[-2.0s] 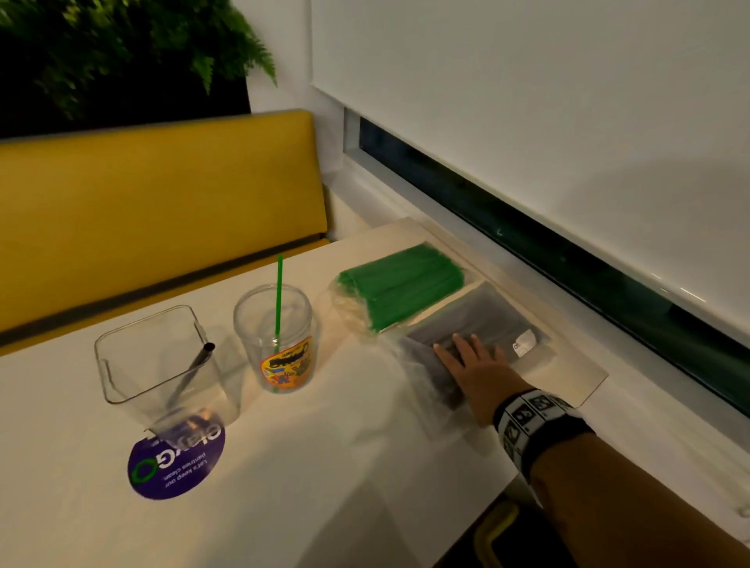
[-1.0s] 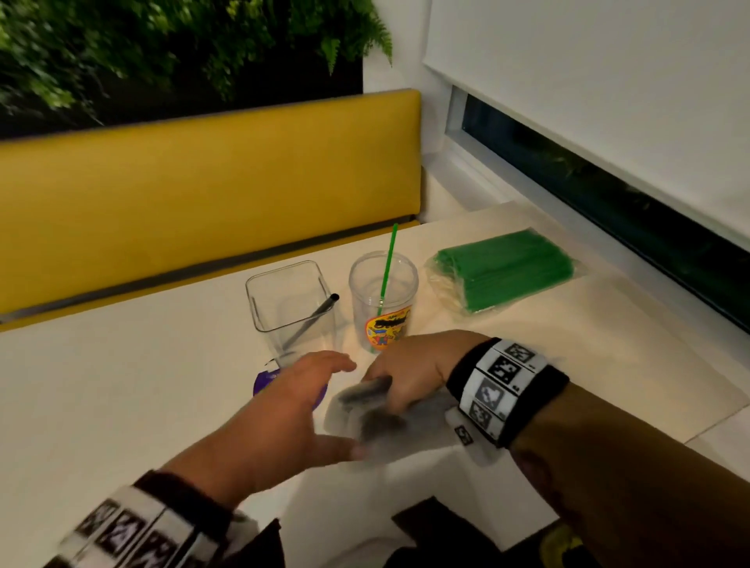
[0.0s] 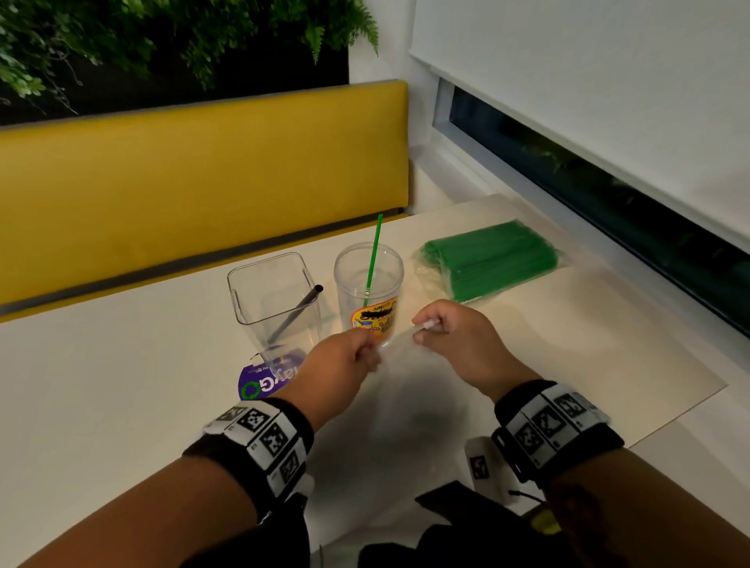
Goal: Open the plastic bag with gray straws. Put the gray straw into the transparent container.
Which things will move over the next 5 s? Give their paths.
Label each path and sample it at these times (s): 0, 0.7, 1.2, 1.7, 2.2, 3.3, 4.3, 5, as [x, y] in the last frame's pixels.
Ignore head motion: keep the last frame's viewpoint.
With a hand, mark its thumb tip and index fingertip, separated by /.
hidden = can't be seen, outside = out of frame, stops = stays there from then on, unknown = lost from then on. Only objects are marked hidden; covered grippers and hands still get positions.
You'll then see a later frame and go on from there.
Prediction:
translucent plastic bag: [393, 416] [403, 422] [405, 409] [400, 410] [402, 412] [388, 414] [377, 440] [382, 432]
left hand: [373, 356]/[381, 352] [408, 323]/[406, 326] [336, 376]/[327, 389] [316, 383]/[314, 388] [380, 330]/[386, 346] [345, 352]/[348, 355] [333, 392]/[353, 381] [316, 454]/[340, 364]
right hand: [415, 338]/[413, 324] [412, 321]/[404, 327] [512, 286]/[502, 284] [381, 345]/[383, 351] [383, 321]/[382, 325] [411, 509]/[420, 495] [395, 366]/[385, 328] [463, 393]/[435, 351]

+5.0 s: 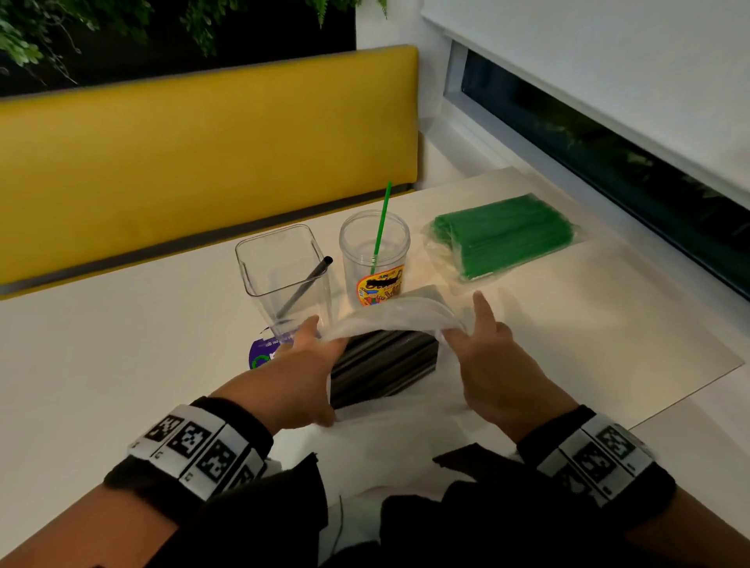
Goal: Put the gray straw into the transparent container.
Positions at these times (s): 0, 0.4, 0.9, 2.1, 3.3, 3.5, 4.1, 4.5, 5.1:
translucent plastic bag: [393, 404] [388, 413] [367, 411] [356, 413] [368, 418] [373, 409] [378, 401] [382, 406] [360, 417]
bundle of gray straws: hidden hidden hidden [306, 97] [266, 261] [266, 261] [266, 261] [266, 261] hidden
bundle of gray straws: hidden hidden hidden hidden hidden hidden [353, 360] [399, 300] [290, 189]
left hand: [327, 424]/[350, 337] [331, 415]/[358, 337] [330, 422]/[346, 339] [332, 408]/[340, 334] [327, 402]/[341, 329] [318, 395]/[344, 331] [322, 392]/[343, 351] [356, 400]/[358, 338] [336, 389]/[342, 339]
right hand: [475, 367]/[446, 325] [363, 379]/[356, 382] [360, 403]/[339, 369] [265, 67]/[280, 57] [354, 398]/[340, 355] [346, 385]/[339, 353] [365, 373]/[348, 354] [368, 293]/[371, 272] [256, 155]/[275, 141]

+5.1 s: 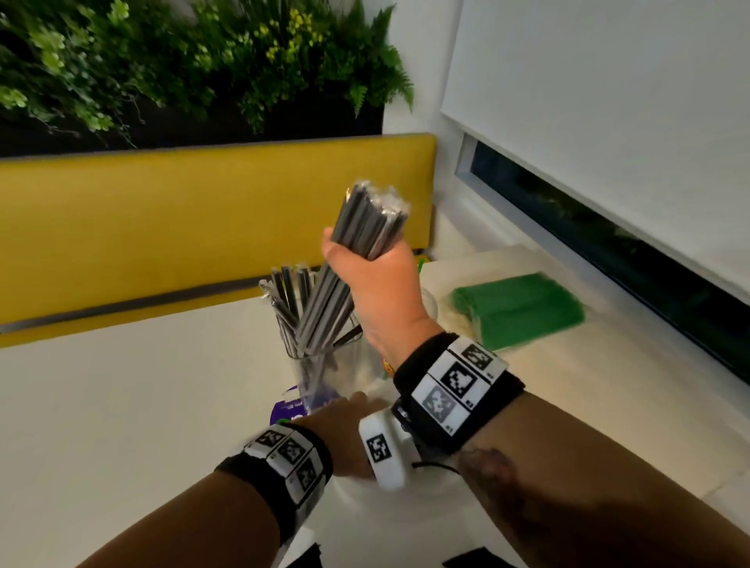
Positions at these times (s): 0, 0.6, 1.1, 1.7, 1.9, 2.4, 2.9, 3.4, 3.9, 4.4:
translucent plastic bag: [393, 498] [388, 506] [395, 493] [404, 500] [403, 500] [403, 495] [407, 484] stops
bundle of gray straws: hidden hidden hidden hidden hidden [418, 385] [487, 218] [361, 207] [326, 282] hidden
left hand: [364, 463]/[369, 409] [405, 489]/[389, 428] [372, 472]/[382, 417] [366, 447]/[387, 423] [345, 444]/[387, 420] [350, 459]/[384, 411] [338, 381]/[310, 376] [349, 344]/[264, 282] [348, 339]/[292, 277] [351, 341]/[303, 282]
right hand: [325, 242]/[340, 230] [287, 293]/[304, 229] [392, 375]/[387, 384] [400, 476]/[392, 435] [405, 467]/[394, 443] [405, 411]/[397, 378] [438, 222]/[454, 206] [328, 207]/[348, 192] [294, 297]/[308, 266] [305, 275]/[298, 258]

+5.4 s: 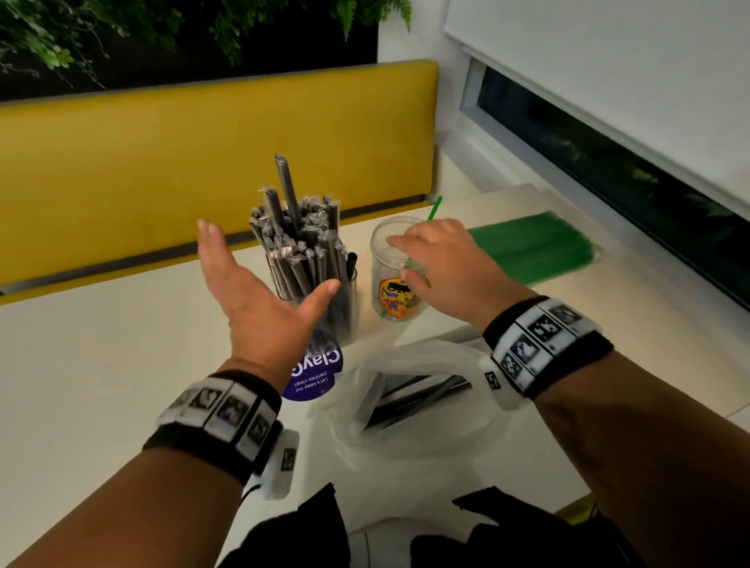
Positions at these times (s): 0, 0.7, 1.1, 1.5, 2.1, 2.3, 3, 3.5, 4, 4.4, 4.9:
bundle of gray straws: [420, 398] [420, 398] [425, 375] [421, 375] [421, 386] [422, 389] [413, 385] [416, 322] [517, 110] [349, 145] [343, 171]
left hand: [336, 280]/[222, 230] [352, 369]/[375, 347] [370, 382]/[376, 382] [360, 362]/[363, 364] [347, 376]/[362, 376] [360, 380]/[371, 368] [345, 422]/[370, 357] [337, 394]/[356, 355] [363, 416]/[374, 378] [244, 223]/[209, 195] [344, 289]/[259, 205]
right hand: [405, 270]/[394, 244] [408, 405]/[389, 352] [405, 410]/[388, 356] [406, 410]/[382, 358] [393, 398]/[384, 398] [381, 401]/[381, 404] [390, 393]/[380, 380] [389, 340]/[392, 324] [492, 52]/[526, 44] [314, 101]/[335, 87] [305, 132]/[321, 117]

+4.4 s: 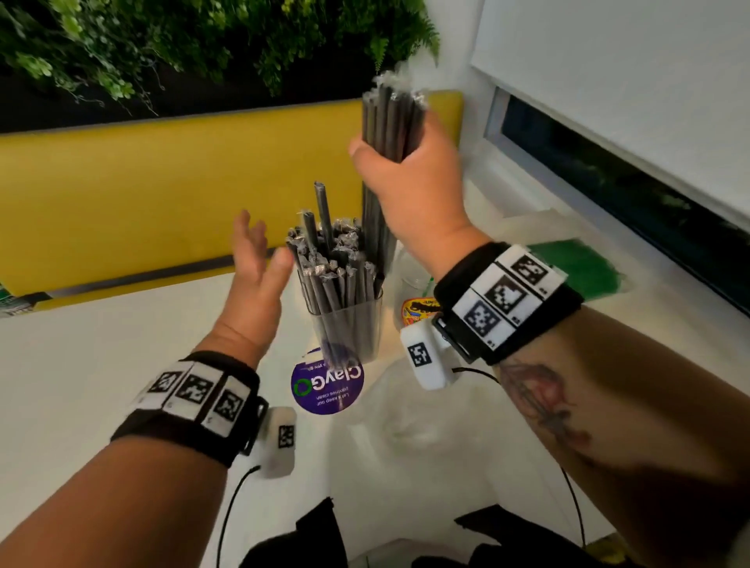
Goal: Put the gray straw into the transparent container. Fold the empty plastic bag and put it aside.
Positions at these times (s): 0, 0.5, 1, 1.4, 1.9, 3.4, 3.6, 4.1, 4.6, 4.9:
translucent plastic bag: [422, 445] [422, 445] [422, 445] [422, 445] [422, 445] [519, 392] [498, 422] [496, 430] [482, 436] [474, 455]
bundle of gray straws: [384, 176] [376, 198] [355, 244] hidden hidden hidden hidden hidden hidden hidden
left hand: [285, 243]/[252, 216] [370, 307]/[295, 226] [368, 305]/[312, 240] [369, 306]/[308, 240] [365, 306]/[309, 232] [467, 441]/[500, 420] [401, 469]/[447, 468] [496, 419]/[518, 387] [437, 369]/[443, 379] [459, 393]/[429, 323]
right hand: [355, 136]/[373, 124] [343, 163]/[359, 149] [315, 202]/[348, 140] [292, 234]/[288, 218] [281, 267]/[280, 226] [596, 413]/[600, 400] [616, 434]/[608, 427] [505, 391]/[494, 383] [585, 375]/[575, 354] [525, 368]/[522, 366]

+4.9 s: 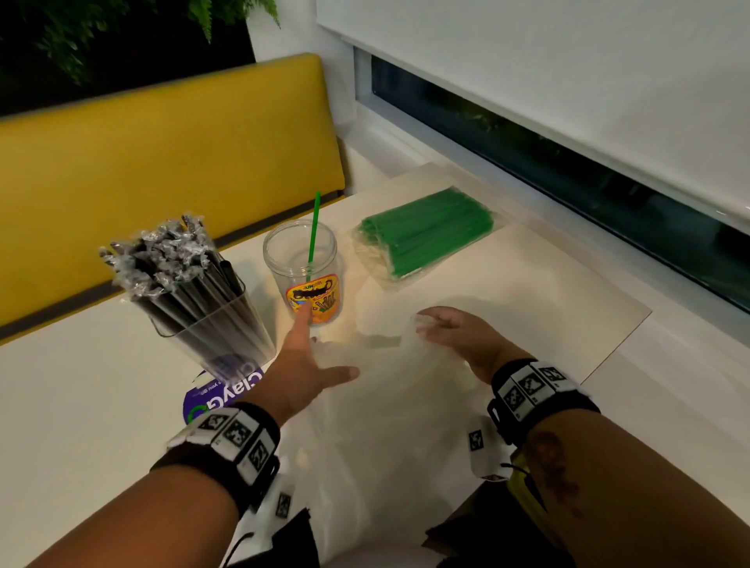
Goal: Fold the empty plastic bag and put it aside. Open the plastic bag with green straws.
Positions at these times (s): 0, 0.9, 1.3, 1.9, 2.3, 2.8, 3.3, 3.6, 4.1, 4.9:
translucent plastic bag: [381, 427] [382, 393] [385, 422] [379, 409] [400, 374] [402, 386] [437, 367] [536, 304] [553, 291] [553, 291]
bag of green straws: [423, 232] [423, 232] [423, 232] [423, 232] [423, 232] [423, 232] [423, 232] [423, 232] [429, 219] [435, 194]
left hand: [357, 371]/[317, 308] [331, 374]/[333, 365] [311, 402]/[312, 392] [296, 403]/[308, 378] [374, 347]/[392, 360] [427, 437]/[410, 350] [414, 403]/[402, 351] [391, 342]/[385, 312] [419, 273]/[410, 265] [381, 264]/[393, 276]
right hand: [415, 328]/[414, 325] [435, 356]/[447, 332] [496, 346]/[487, 338] [365, 409]/[367, 356] [386, 427]/[377, 397] [433, 358]/[433, 359] [438, 374]/[430, 335] [533, 308]/[532, 282] [441, 250]/[444, 245] [427, 254]/[444, 229]

